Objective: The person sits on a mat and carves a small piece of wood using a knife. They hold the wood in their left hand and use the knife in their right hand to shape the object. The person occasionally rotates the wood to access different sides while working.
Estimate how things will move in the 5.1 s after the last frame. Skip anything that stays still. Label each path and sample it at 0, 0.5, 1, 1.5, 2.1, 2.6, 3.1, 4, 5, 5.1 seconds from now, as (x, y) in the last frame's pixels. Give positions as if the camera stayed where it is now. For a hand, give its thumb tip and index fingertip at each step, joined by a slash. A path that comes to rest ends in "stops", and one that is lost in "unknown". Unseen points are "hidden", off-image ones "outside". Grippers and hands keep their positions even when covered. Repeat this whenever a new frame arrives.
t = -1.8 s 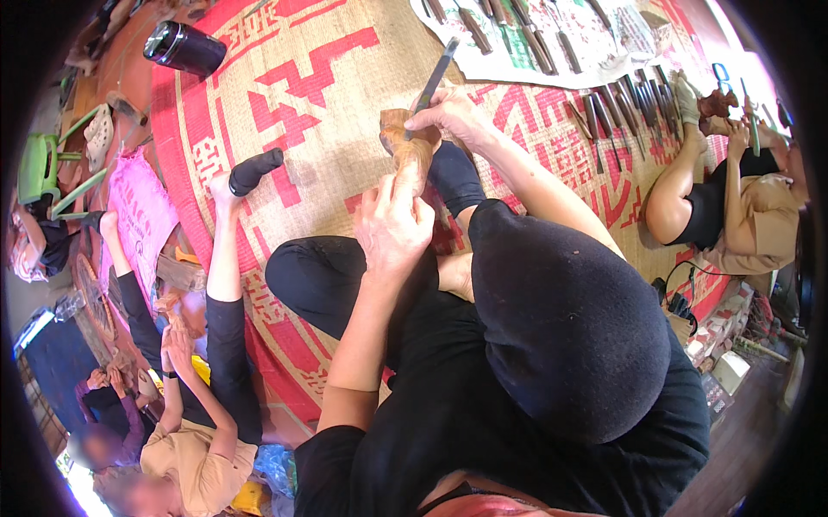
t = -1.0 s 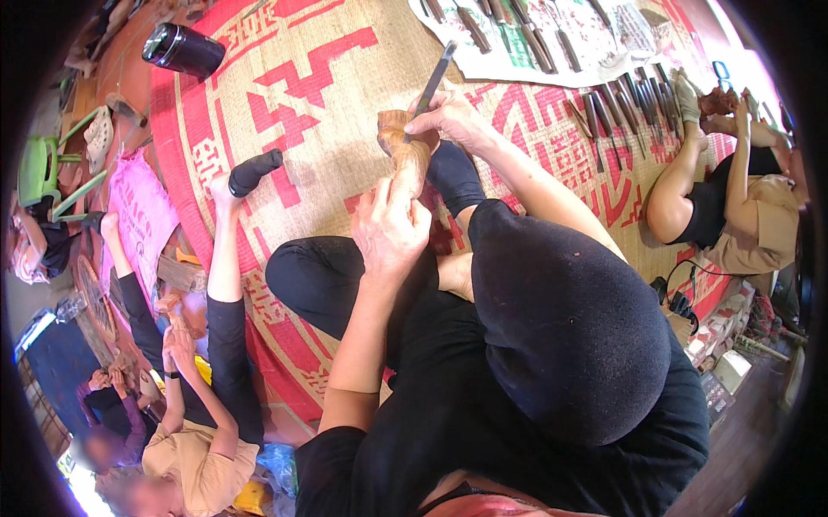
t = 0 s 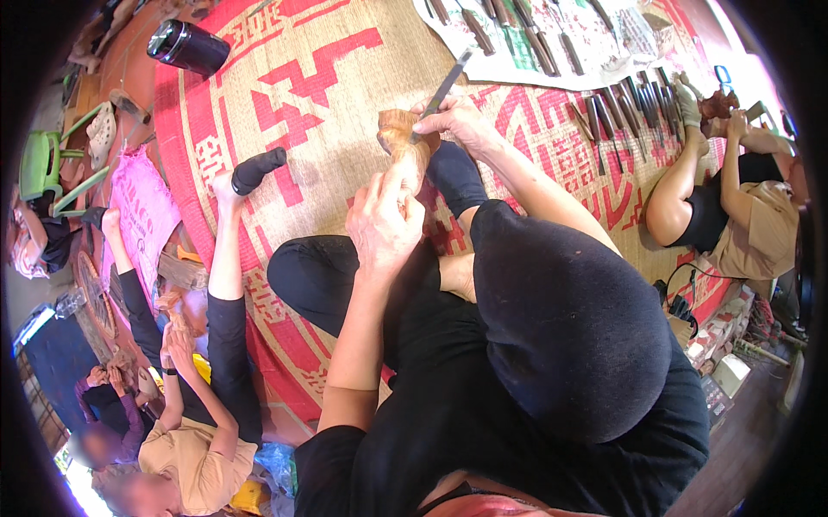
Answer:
carved wooden figurine: (406, 159) (405, 161) (406, 160) (400, 164) (395, 164) (393, 166) (391, 160) (374, 153) (378, 148) (382, 149)
flat steel carving knife: (442, 92) (445, 93) (455, 91) (444, 99) (449, 98) (446, 102) (438, 106) (455, 92) (425, 96) (429, 100)
left hand: (406, 200)/(403, 165) (403, 198)/(400, 167) (397, 196)/(396, 163) (392, 194)/(388, 162) (386, 192)/(380, 164) (386, 193)/(378, 165) (383, 192)/(374, 165) (348, 159)/(340, 130) (359, 131)/(364, 111) (365, 134)/(365, 112)
right hand: (418, 124)/(416, 115) (421, 124)/(419, 119) (424, 124)/(422, 119) (419, 130)/(415, 119) (418, 128)/(415, 119) (415, 131)/(413, 122) (413, 139)/(407, 128) (414, 117)/(416, 112) (403, 136)/(398, 121) (405, 136)/(401, 122)

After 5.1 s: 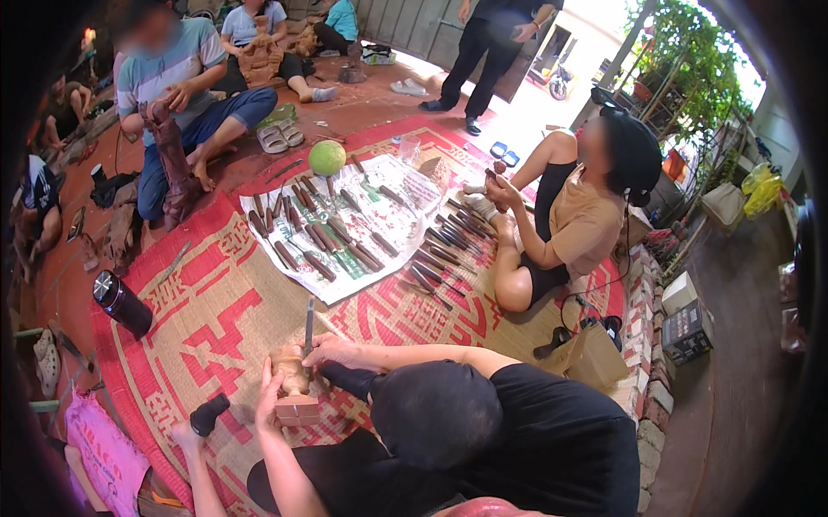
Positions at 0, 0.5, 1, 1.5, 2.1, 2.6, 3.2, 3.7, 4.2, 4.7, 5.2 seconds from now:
carved wooden figurine: (294, 380) (314, 380) (326, 370) (322, 371) (333, 375) (332, 375) (336, 372) (338, 373) stops
flat steel carving knife: (309, 331) (334, 311) (354, 309) (369, 305) (356, 313) (346, 318) (352, 305) (346, 312) (354, 300) (346, 313) (349, 302)
left hand: (277, 371)/(270, 356) (306, 380)/(293, 350) (317, 363)/(312, 338) (304, 354)/(320, 360) (331, 366)/(306, 345) (329, 366)/(304, 347) (336, 367)/(310, 344) (340, 370)/(309, 340) (344, 370)/(311, 341) (348, 374)/(311, 339) (351, 376)/(312, 340)
right hand: (305, 363)/(298, 355) (327, 343)/(327, 339) (348, 335)/(350, 332) (355, 331)/(356, 326) (343, 340)/(337, 331) stops

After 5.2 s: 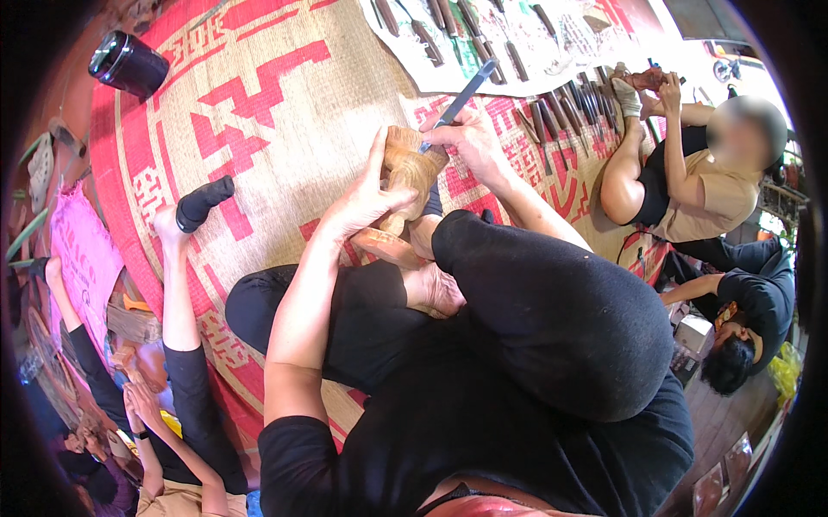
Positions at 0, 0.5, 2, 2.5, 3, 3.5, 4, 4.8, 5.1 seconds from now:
flat steel carving knife: (458, 105) (450, 107) (442, 111) (451, 105) (457, 106) (449, 111) (461, 104) (475, 105) (467, 108)
left hand: (413, 198)/(380, 129) (410, 199)/(379, 131) (416, 204)/(389, 130) (414, 199)/(387, 128) (416, 199)/(389, 127) (416, 199)/(389, 127) (415, 195)/(385, 128) (409, 182)/(378, 129) (410, 182)/(375, 131)
right hand: (425, 140)/(422, 132) (422, 140)/(419, 130) (421, 143)/(417, 132) (424, 145)/(421, 132) (428, 143)/(424, 131) (427, 144)/(423, 130) (433, 136)/(427, 126) (441, 133)/(436, 119) (438, 137)/(431, 127)

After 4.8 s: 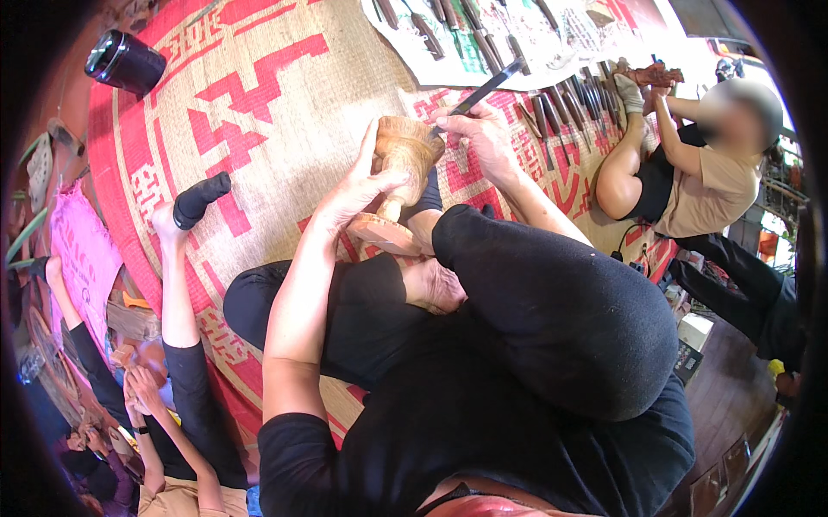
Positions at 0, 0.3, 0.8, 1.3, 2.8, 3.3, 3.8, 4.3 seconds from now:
flat steel carving knife: (475, 98) (467, 101) (468, 109) (469, 109) (460, 106) (463, 104) (442, 105) (443, 103)
right hand: (440, 127)/(435, 112) (437, 131)/(430, 120) (437, 133)/(430, 122) (437, 138)/(432, 127) (431, 135)/(423, 123) (431, 134)/(425, 120) (414, 138)/(413, 127) (412, 139)/(413, 133)

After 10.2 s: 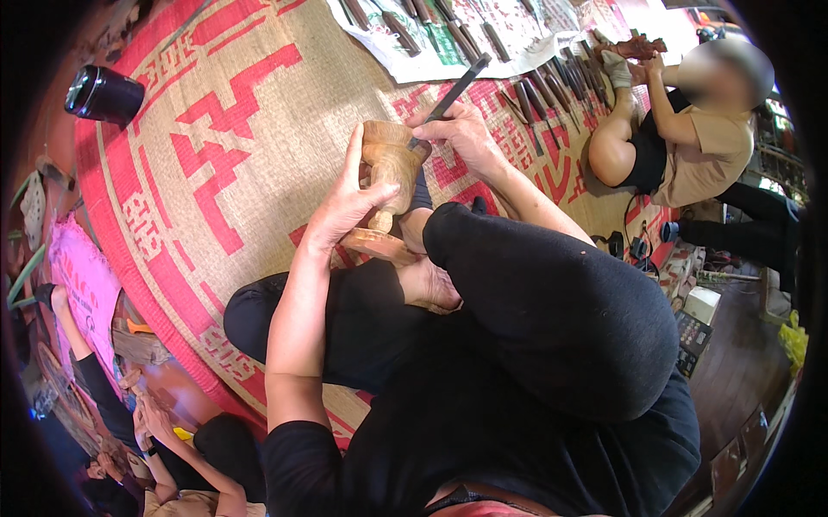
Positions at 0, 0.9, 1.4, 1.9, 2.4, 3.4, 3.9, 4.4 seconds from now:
flat steel carving knife: (449, 100) (443, 106) (432, 107) (435, 93) (411, 101) (417, 93) (411, 98) (421, 94)
right hand: (417, 137)/(413, 125) (416, 140)/(409, 131) (411, 140)/(407, 132) (407, 137)/(412, 132) (391, 141)/(400, 135) (394, 138)/(409, 134) (391, 146)/(406, 140) (396, 138)/(412, 135)

